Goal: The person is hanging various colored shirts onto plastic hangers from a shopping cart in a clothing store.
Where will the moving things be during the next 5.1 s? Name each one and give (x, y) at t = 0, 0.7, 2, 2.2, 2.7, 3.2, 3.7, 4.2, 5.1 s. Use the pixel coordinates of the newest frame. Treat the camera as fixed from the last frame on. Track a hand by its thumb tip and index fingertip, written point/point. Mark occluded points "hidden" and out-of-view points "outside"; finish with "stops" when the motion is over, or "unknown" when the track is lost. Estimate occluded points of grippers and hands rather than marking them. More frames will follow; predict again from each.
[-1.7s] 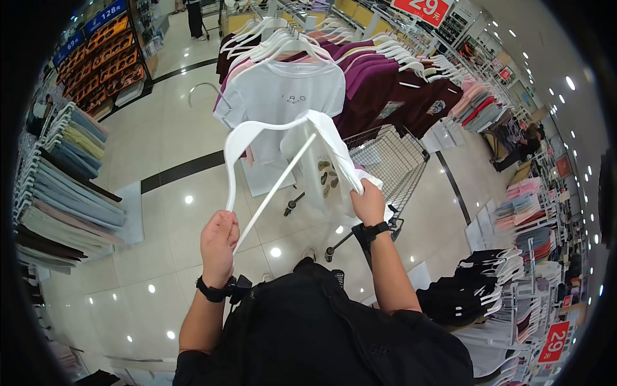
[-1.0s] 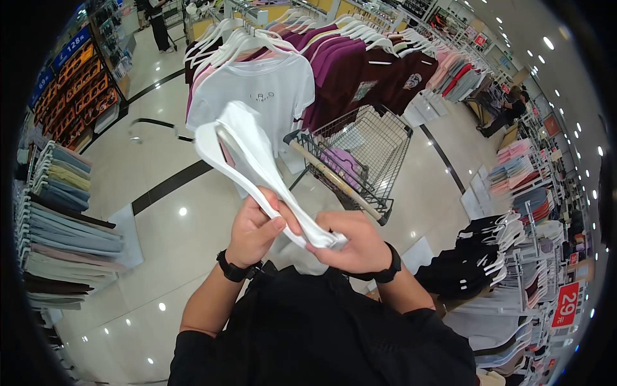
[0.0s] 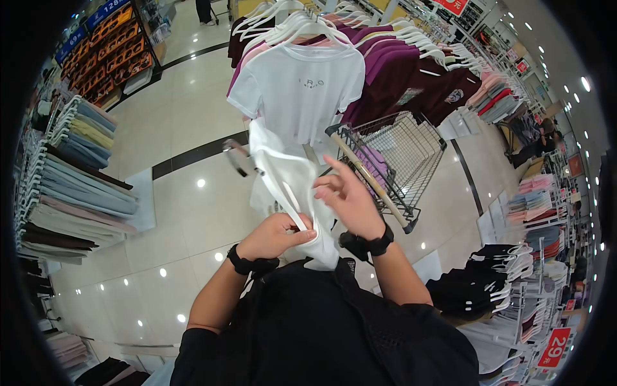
white printed T-shirt: (287, 198) (273, 152) (319, 113) (309, 93) (299, 85) (302, 96) stops
white plastic hanger: (275, 183) (297, 133) (325, 62) (317, 43) (309, 49) (316, 49) stops
white plastic hanger: hidden (277, 15) (277, 15) (277, 15) (277, 15) (277, 15) (277, 15) (282, 17) (243, 75)
left hand: (312, 233)/(314, 234) (313, 176)/(311, 176) (272, 75)/(271, 72) (271, 57)/(272, 55) (257, 54)/(258, 49) (246, 36)/(246, 30) (257, 24)/(258, 17) (270, 30)/(267, 29) (218, 90)/(216, 88)
right hand: (320, 192)/(323, 162) (316, 195)/(315, 196) (366, 78)/(366, 75) (357, 60)/(354, 53) (357, 67)/(359, 59) (336, 116)/(341, 112) (335, 104)/(344, 105) (337, 143)/(337, 144) (371, 167)/(367, 167)

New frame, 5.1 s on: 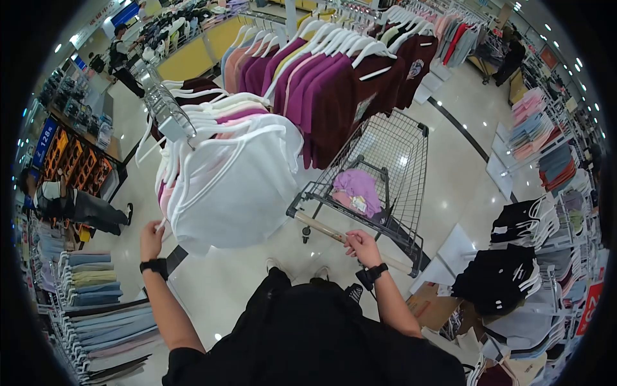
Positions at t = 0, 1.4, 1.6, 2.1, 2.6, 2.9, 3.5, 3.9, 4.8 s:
white plastic hanger: (172, 207) (276, 280) (306, 241) (325, 201) (319, 214) (320, 212) (328, 189) (315, 196) (276, 213)
lilac printed T-shirt: (359, 188) (359, 188) (359, 188) (354, 185) (352, 189) (353, 193) (387, 154) (373, 196) (355, 227)
left hand: (162, 234)/(159, 229) (241, 306)/(239, 300) (254, 283)/(250, 282) (309, 248)/(302, 255) (312, 248)/(307, 252) (310, 253)/(306, 257) (316, 232)/(311, 230) (314, 233)/(307, 214) (254, 246)/(265, 236)
right hand: (348, 236)/(345, 233) (367, 214)/(366, 217) (392, 183)/(389, 186) (368, 191)/(368, 190) (351, 187)/(354, 179) (358, 191)/(360, 191) (401, 150)/(394, 148) (389, 194)/(377, 191) (364, 253)/(366, 253)

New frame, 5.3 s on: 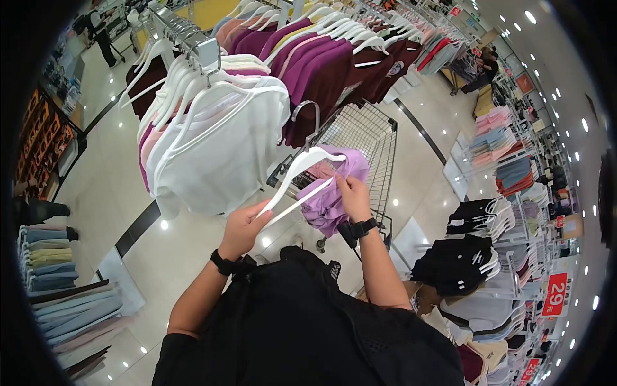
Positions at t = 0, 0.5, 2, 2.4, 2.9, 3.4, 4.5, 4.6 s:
white plastic hanger: (301, 174) (265, 162) (318, 141) (327, 160) (384, 172) (308, 197) (256, 262) (263, 256)
lilac printed T-shirt: (333, 193) (360, 181) (356, 204) (364, 209) (390, 216) (400, 235) (298, 303) (301, 299)
left hand: (270, 213)/(272, 200) (231, 208)/(231, 199) (315, 199)/(312, 196) (323, 206)/(317, 201) (377, 224)/(373, 211) (304, 239)/(302, 233) (260, 318)/(254, 300) (265, 311)/(258, 291)
right hand: (338, 177)/(342, 188) (403, 158)/(399, 160) (386, 199)/(383, 194) (394, 198)/(390, 200) (414, 203)/(402, 215) (490, 205)/(469, 200) (331, 287)/(316, 276) (331, 286)/(317, 274)

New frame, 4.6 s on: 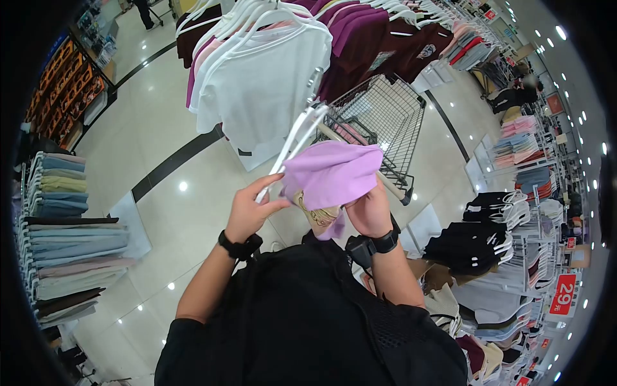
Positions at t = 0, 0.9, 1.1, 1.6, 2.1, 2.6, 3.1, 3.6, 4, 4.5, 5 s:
white plastic hanger: (297, 140) (287, 105) (322, 132) (242, 103) (229, 105) (287, 174) (317, 207) (314, 186) (314, 222) (362, 150) (357, 141)
lilac printed T-shirt: (328, 183) (298, 192) (286, 200) (252, 218) (247, 207) (298, 208) (309, 223) (328, 204) (363, 182) (352, 168) (343, 144)
left hand: (286, 202)/(283, 179) (262, 195)/(261, 188) (278, 210)/(278, 205) (219, 214)/(219, 212) (206, 213)/(206, 208) (234, 243)/(237, 240) (267, 255)/(268, 252) (240, 206)/(238, 202) (335, 192)/(329, 179) (290, 157)/(294, 156) (294, 153)/(297, 163)
right hand: (361, 170)/(347, 157) (390, 190)/(388, 186) (295, 197)/(295, 182) (271, 238)/(263, 223) (289, 216)/(295, 216) (367, 167)/(358, 165) (361, 183)/(358, 185) (395, 179)/(372, 176) (359, 212)/(353, 205) (405, 164)/(402, 161) (393, 141)/(391, 140)

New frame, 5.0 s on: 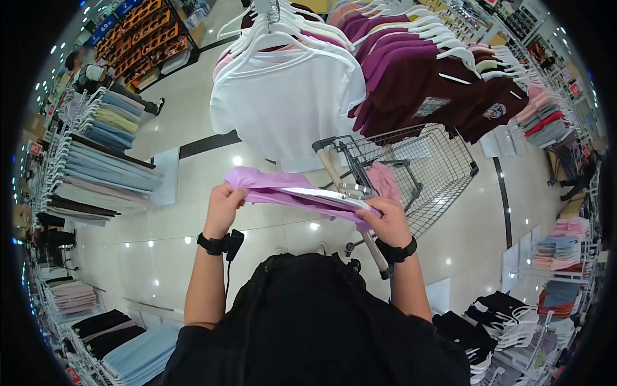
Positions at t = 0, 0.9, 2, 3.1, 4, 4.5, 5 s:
white printed T-shirt: (287, 106) (287, 106) (287, 106) (287, 106) (287, 106) (287, 106) (277, 86)
white plastic hanger: (275, 43) (275, 43) (275, 43) (275, 43) (275, 43) (275, 43) (256, 40)
white plastic hanger: (313, 197) (303, 171) (281, 70) (278, 68) (262, 72) (255, 69) (258, 48)
lilac printed T-shirt: (294, 196) (295, 210) (289, 119) (273, 111) (248, 116) (248, 109) (257, 90)
white plastic hanger: (241, 21) (241, 21) (241, 21) (241, 21) (257, 2) (254, 2) (223, 71)
bunch of pastel shirts on hangers: (280, 31) (280, 31) (280, 31) (280, 31) (280, 31) (280, 31) (276, 64)
left hand: (244, 188)/(245, 198) (224, 193)/(224, 191) (222, 82)/(223, 80) (196, 63)/(198, 63) (236, 30)/(241, 31) (246, 20)/(252, 22) (216, 81)/(213, 86)
right hand: (359, 212)/(361, 209) (374, 194)/(374, 183) (314, 121)/(316, 117) (295, 70)/(287, 65) (276, 55)/(276, 62) (271, 47)/(267, 55) (269, 26)/(266, 37)

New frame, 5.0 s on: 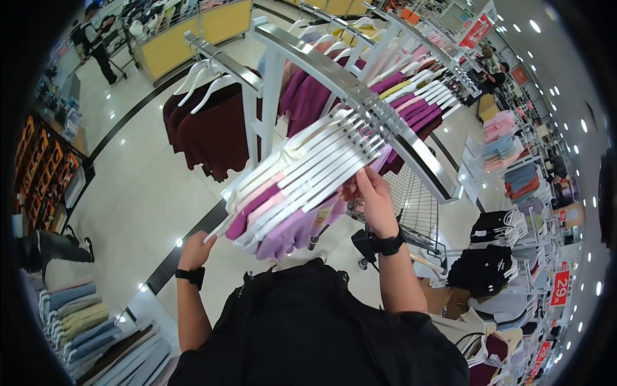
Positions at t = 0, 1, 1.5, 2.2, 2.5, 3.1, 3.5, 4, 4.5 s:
white printed T-shirt: (304, 203) (344, 123) stops
white plastic hanger: (323, 185) (326, 122) stops
white plastic hanger: (328, 195) (329, 138) stops
lilac printed T-shirt: (304, 227) (303, 184) stops
white plastic hanger: (227, 222) (356, 221) (408, 203) (391, 203) (386, 206) (379, 209) (382, 222) (390, 210) (395, 198)
bunch of pastel shirts on hangers: (289, 179) (284, 106) stops
left hand: (215, 234)/(209, 239) (328, 263)/(323, 260) (398, 223)/(394, 225) (390, 239)/(390, 242) (382, 240)/(383, 242) (367, 248)/(368, 245) (363, 245)/(363, 239) (374, 231)/(372, 231) (390, 223)/(387, 224)
right hand: (361, 171)/(347, 182) (409, 206)/(405, 206) (427, 198)/(424, 200) (371, 206)/(375, 203) (368, 209)/(368, 204) (382, 202)/(382, 205) (425, 214)/(423, 214) (415, 204)/(413, 206) (378, 214)/(376, 212)

